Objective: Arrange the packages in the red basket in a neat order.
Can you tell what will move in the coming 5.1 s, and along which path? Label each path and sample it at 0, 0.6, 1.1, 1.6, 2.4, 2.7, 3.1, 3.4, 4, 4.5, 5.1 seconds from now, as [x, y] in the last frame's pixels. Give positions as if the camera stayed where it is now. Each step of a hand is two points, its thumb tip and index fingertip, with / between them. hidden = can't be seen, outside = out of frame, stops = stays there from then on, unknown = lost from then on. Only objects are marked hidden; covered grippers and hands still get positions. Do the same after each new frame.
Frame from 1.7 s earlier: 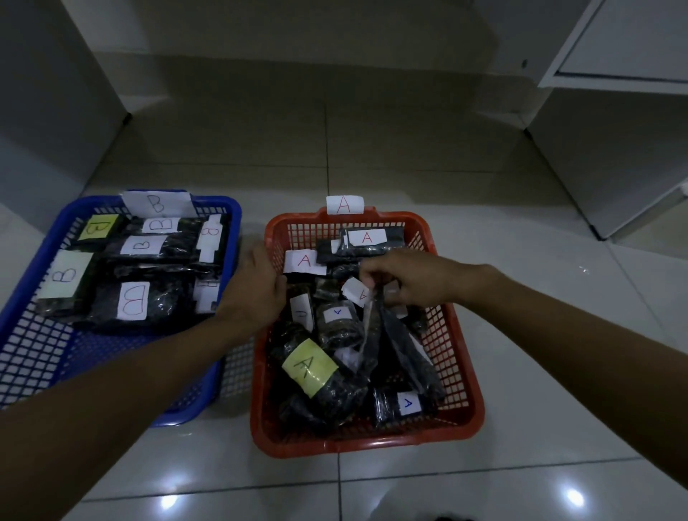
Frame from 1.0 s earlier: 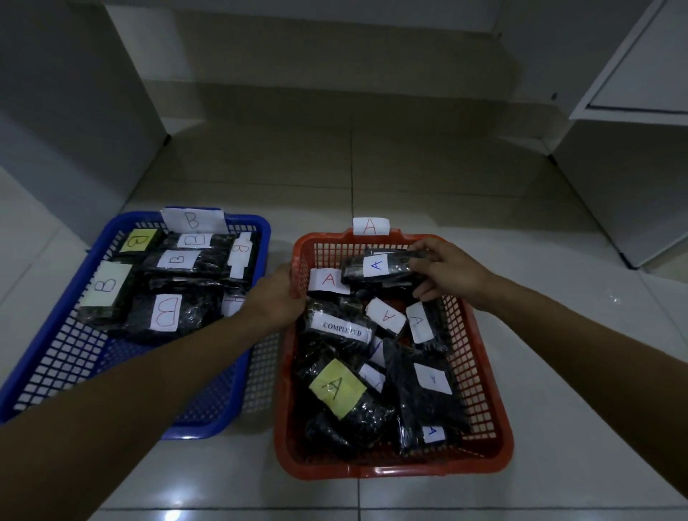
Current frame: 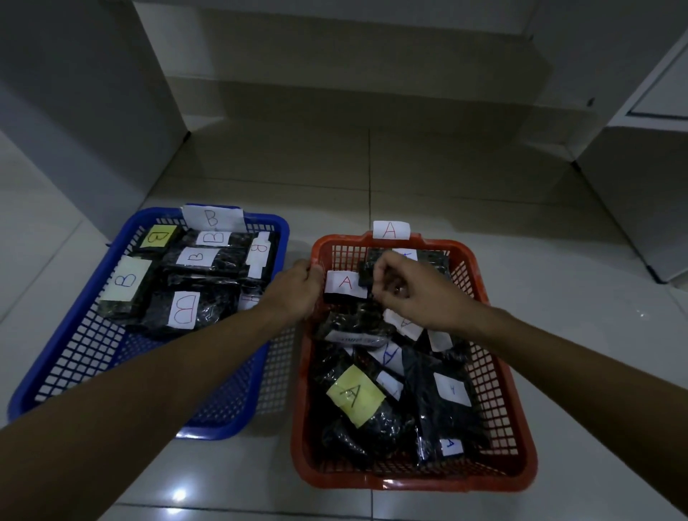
short black roll with blue A label: [354, 329] [354, 330] [346, 270] [335, 295] [335, 293] [335, 293] [336, 295] [340, 300] [337, 295] [337, 295] [343, 303]
left hand: [320, 259]/[318, 267] [318, 260]/[319, 269] [318, 260]/[322, 270] [321, 274]/[322, 268] [317, 279]/[321, 273] [318, 279]/[320, 272] [317, 279]/[324, 276] [317, 279]/[321, 279] [317, 281]/[323, 279] [324, 285]/[326, 281] [326, 283]/[329, 281]
right hand: [374, 295]/[374, 287] [359, 335]/[352, 312] [353, 271]/[366, 263] [340, 288]/[351, 282] [381, 282]/[373, 277] [370, 289]/[374, 293] [339, 308]/[351, 318] [341, 334]/[340, 319] [362, 340]/[365, 307] [372, 308]/[387, 310] [352, 342]/[352, 285]

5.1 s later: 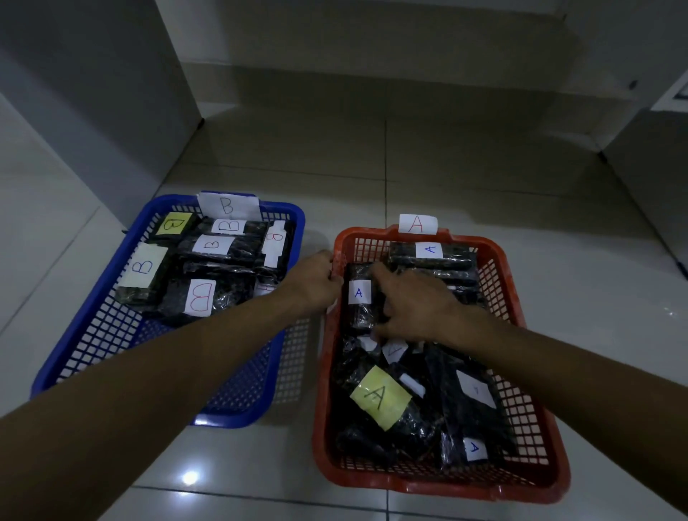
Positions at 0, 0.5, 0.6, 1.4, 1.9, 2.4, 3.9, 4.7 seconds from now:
black roll package with yellow A label: [386, 402] [386, 402] [386, 402] [386, 402] [381, 400] [364, 272] stops
large flat black pouch with small blue A: [470, 397] [470, 397] [470, 397] [470, 397] [470, 397] [470, 397] [470, 397] [469, 384]
long dark package with red B and blue A labels: hidden hidden hidden hidden hidden hidden [409, 314] [411, 337]
left hand: [343, 273]/[346, 272] [341, 273]/[343, 271] [341, 276]/[346, 275] [340, 309]/[343, 325] [336, 295]/[340, 308] [336, 295]/[336, 317] [337, 293]/[338, 305] [336, 294]/[328, 302]
right hand: [369, 335]/[369, 276] [371, 337]/[368, 263] [370, 336]/[364, 265] [354, 348]/[376, 337] [359, 418]/[355, 340] [343, 265]/[385, 232] [409, 293]/[415, 305] [465, 380]/[446, 364]

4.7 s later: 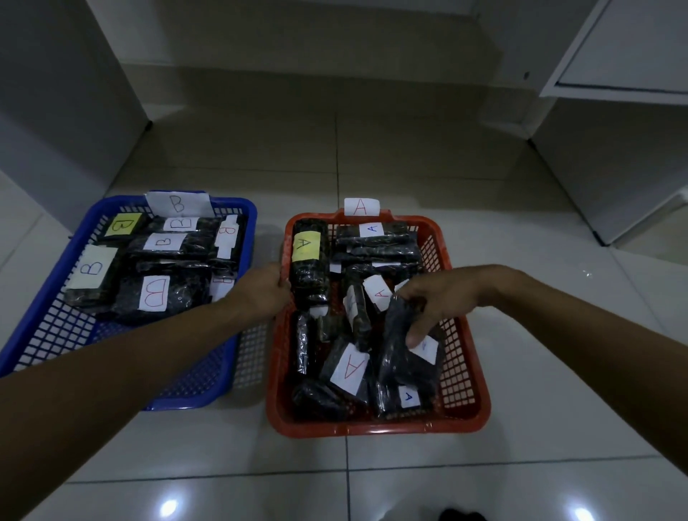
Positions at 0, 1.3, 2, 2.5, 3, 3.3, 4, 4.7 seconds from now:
large flat black pouch with small blue A: [412, 346] [321, 350] [321, 350] [321, 350] [321, 350] [327, 345] [417, 233] [380, 276]
long dark package with red B and blue A labels: [357, 309] [362, 312] [394, 355] [451, 337] stops
small black package with red A label: [377, 292] [377, 292] [377, 292] [369, 285] [417, 344] [408, 344] stops
left hand: [289, 278]/[283, 287] [289, 280]/[287, 289] [290, 279]/[288, 278] [284, 278]/[295, 295] [293, 273]/[301, 280] [289, 275]/[299, 288] [370, 306]/[364, 295] [370, 359]/[346, 350]
right hand: [405, 341]/[390, 330] [366, 320]/[377, 311] [416, 353]/[395, 351] [350, 292]/[376, 259] [404, 365]/[400, 330] [318, 324]/[338, 304] [431, 223]/[429, 206] [375, 247]/[355, 242]

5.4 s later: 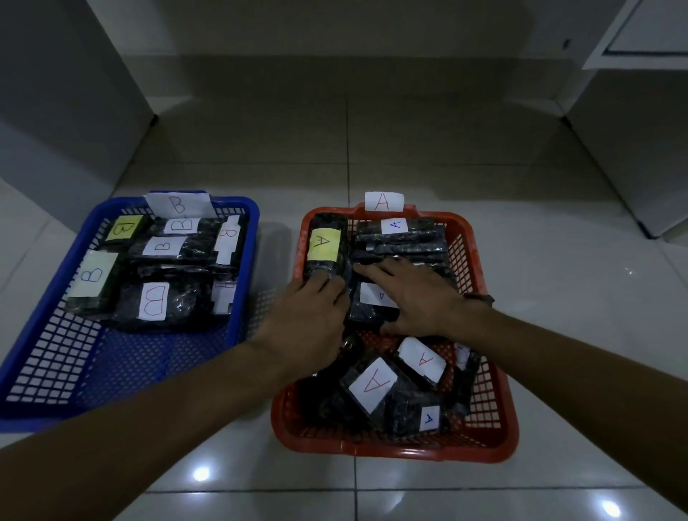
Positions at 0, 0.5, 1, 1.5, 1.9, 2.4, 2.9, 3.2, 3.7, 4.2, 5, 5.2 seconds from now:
long dark package with red B and blue A labels: [467, 360] [467, 360] [467, 360] [467, 360] [467, 360] [467, 360] [467, 360] [467, 360] [453, 287] [398, 256] [399, 265] [403, 270]
small black package with red A label: [421, 361] [421, 361] [421, 361] [421, 361] [421, 361] [421, 361] [421, 361] [421, 361] [402, 334] [406, 350] stops
black package with thin A on white label: hidden hidden [443, 311] [447, 308] [444, 308] [448, 297] [444, 299] [445, 302] [440, 305] stops
left hand: [349, 321]/[349, 293] [339, 307]/[345, 263] [363, 311]/[367, 275] [407, 337]/[394, 322] [398, 333]/[394, 315] [398, 384]/[407, 334] [395, 387]/[398, 350] [389, 387]/[397, 348] [385, 338]/[380, 323] [387, 318]/[376, 310] [380, 385]/[383, 341] [393, 351]/[386, 321]
right hand: [378, 332]/[356, 261] [384, 327]/[363, 267] [433, 285]/[442, 264] [438, 280]/[440, 263] [423, 283]/[434, 263] [446, 260]/[440, 255] [451, 277]/[437, 263] [436, 290]/[437, 276] [449, 250]/[442, 240] [435, 241]/[434, 237] [415, 280]/[412, 244] [423, 287]/[416, 262]

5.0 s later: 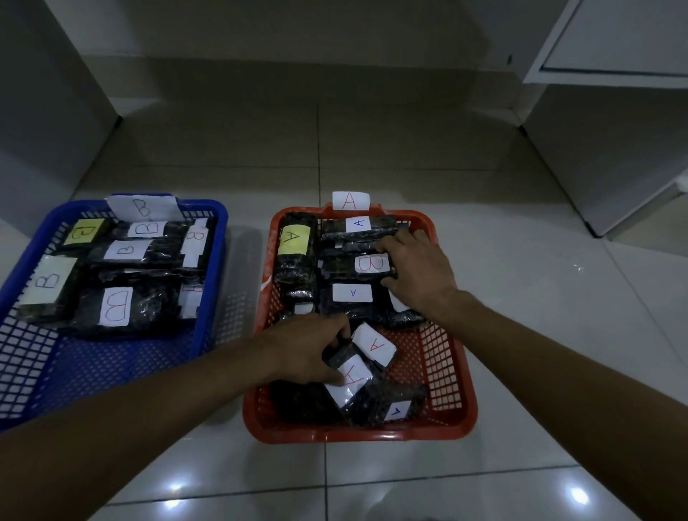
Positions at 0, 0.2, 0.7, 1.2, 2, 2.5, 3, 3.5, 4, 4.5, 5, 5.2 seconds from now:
long dark package with red B and blue A labels: [367, 265] [370, 270] [337, 239] [82, 343] [95, 353] stops
square black package with large red A label: [349, 381] [349, 381] [349, 381] [349, 381] [349, 381] [349, 381] [346, 381] [350, 388] [351, 264] stops
small black package with red A label: [373, 345] [373, 345] [373, 345] [373, 345] [373, 345] [373, 345] [373, 345] [373, 345] [373, 345] [373, 345] [400, 284] [394, 258]
left hand: [347, 381]/[350, 339] [359, 347]/[353, 319] [275, 228]/[270, 229] outside [32, 342]/[14, 309] [313, 321]/[308, 314] [337, 337]/[340, 338] [301, 289]/[305, 261] [297, 289]/[300, 264] [299, 292]/[301, 265] [329, 294]/[329, 267] [320, 299]/[317, 266]
right hand: [382, 279]/[378, 244] [389, 286]/[383, 261] [353, 279]/[359, 238] [88, 376]/[78, 330] [83, 334]/[88, 325] [352, 332]/[356, 320] [344, 381]/[343, 348] [333, 395]/[336, 351] [362, 257]/[374, 268] [354, 260]/[376, 269] [381, 287]/[406, 266] [378, 259]/[399, 257]

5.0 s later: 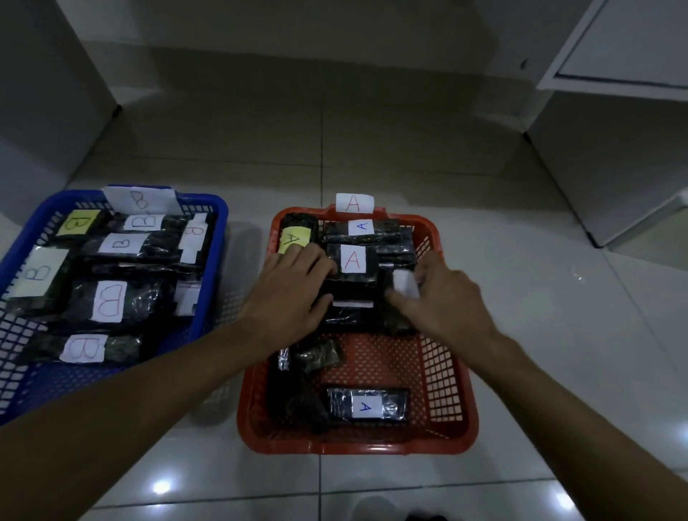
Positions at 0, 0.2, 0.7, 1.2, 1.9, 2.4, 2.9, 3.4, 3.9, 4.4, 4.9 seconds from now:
small black package with red A label: [403, 289] [397, 262] [388, 268] stops
small olive wrapped package with A label: [318, 356] [318, 356] [318, 356] [319, 353] [424, 262] [421, 285] [416, 266] [413, 273] stops
flat rectangular black package with blue A label: [368, 405] [368, 405] [368, 405] [368, 405] [368, 405] [368, 405] [368, 405] [351, 376] [344, 351] [341, 352] [337, 353]
small dark packet with blue A label: [307, 409] [307, 409] [307, 409] [307, 409] [307, 409] [307, 409] [307, 409] [307, 409] [307, 409] [307, 409] [357, 378]
left hand: [329, 297]/[330, 268] [320, 301]/[318, 267] [318, 301]/[319, 266] [271, 306]/[279, 278] [319, 311]/[316, 297] [347, 310]/[349, 277] [336, 309]/[341, 281] [271, 306]/[278, 280] [274, 307]/[278, 281] [266, 296]/[271, 279] [281, 307]/[295, 282]
right hand: [384, 292]/[409, 270] [381, 263]/[402, 260] [375, 292]/[389, 256] [322, 384]/[311, 333] [413, 275]/[417, 246] [420, 300]/[413, 274] [388, 309]/[394, 286] [350, 382]/[342, 354] [347, 364]/[345, 334] [267, 378]/[294, 325] [361, 355]/[345, 344]

